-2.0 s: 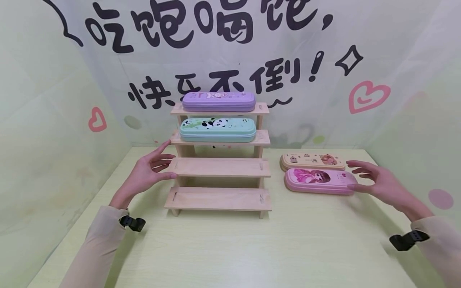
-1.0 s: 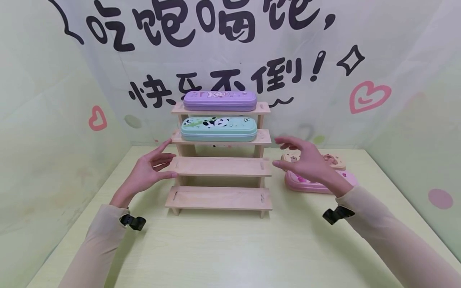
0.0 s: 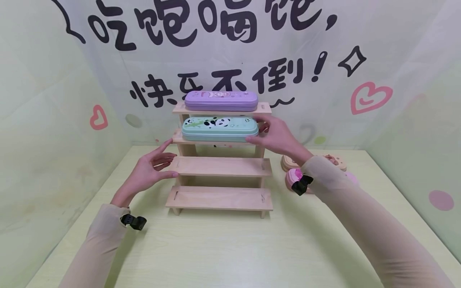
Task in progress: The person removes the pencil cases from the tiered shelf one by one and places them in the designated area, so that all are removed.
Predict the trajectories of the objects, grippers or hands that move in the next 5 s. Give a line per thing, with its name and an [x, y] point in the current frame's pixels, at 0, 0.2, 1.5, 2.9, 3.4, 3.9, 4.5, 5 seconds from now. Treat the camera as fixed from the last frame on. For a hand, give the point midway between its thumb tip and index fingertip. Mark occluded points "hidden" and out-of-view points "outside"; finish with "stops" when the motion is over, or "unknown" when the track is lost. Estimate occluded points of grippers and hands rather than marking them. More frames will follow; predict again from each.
mint green panda pencil case: [220, 128] [220, 128] [224, 129] [230, 129] [235, 133] [245, 142] [260, 157] [280, 168]
right hand: [249, 128] [248, 127] [252, 129] [259, 129] [267, 132] [276, 142] [293, 158] [314, 171]

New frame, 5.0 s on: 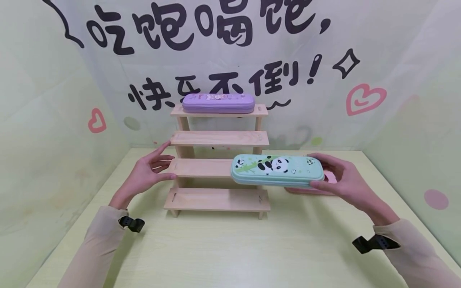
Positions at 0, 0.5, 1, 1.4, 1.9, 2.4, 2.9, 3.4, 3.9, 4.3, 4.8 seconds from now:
mint green panda pencil case: [277, 169] [302, 182] [325, 190] [329, 201] [329, 203] [328, 203] [329, 203] [328, 203] stops
right hand: [310, 171] [337, 185] [362, 196] [364, 204] [362, 205] [361, 204] [362, 204] [361, 204] [361, 204] [362, 204] [361, 195]

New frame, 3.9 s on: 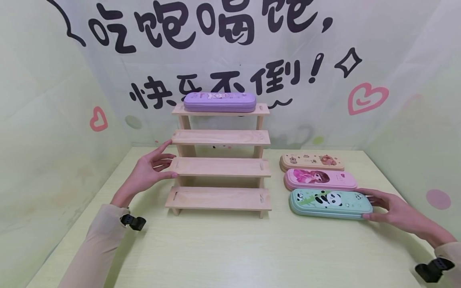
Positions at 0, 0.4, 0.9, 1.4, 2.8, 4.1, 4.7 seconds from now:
right hand: [363, 203] [363, 203] [362, 195] [331, 178] [270, 118] [249, 101] [252, 101]

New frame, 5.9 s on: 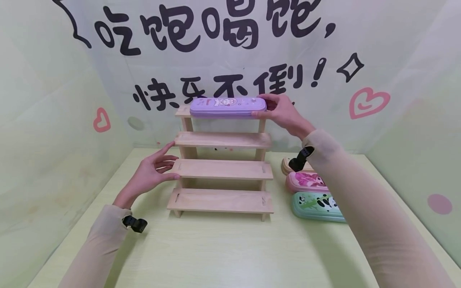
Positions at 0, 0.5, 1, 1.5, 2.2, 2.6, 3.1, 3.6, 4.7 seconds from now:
purple cartoon pencil case: [228, 106] [229, 112] [235, 125] [247, 140] [275, 166] [295, 182] [321, 203] [341, 222] [348, 234]
right hand: [256, 105] [258, 113] [266, 125] [279, 141] [309, 169] [331, 186] [358, 208] [381, 228] [386, 240]

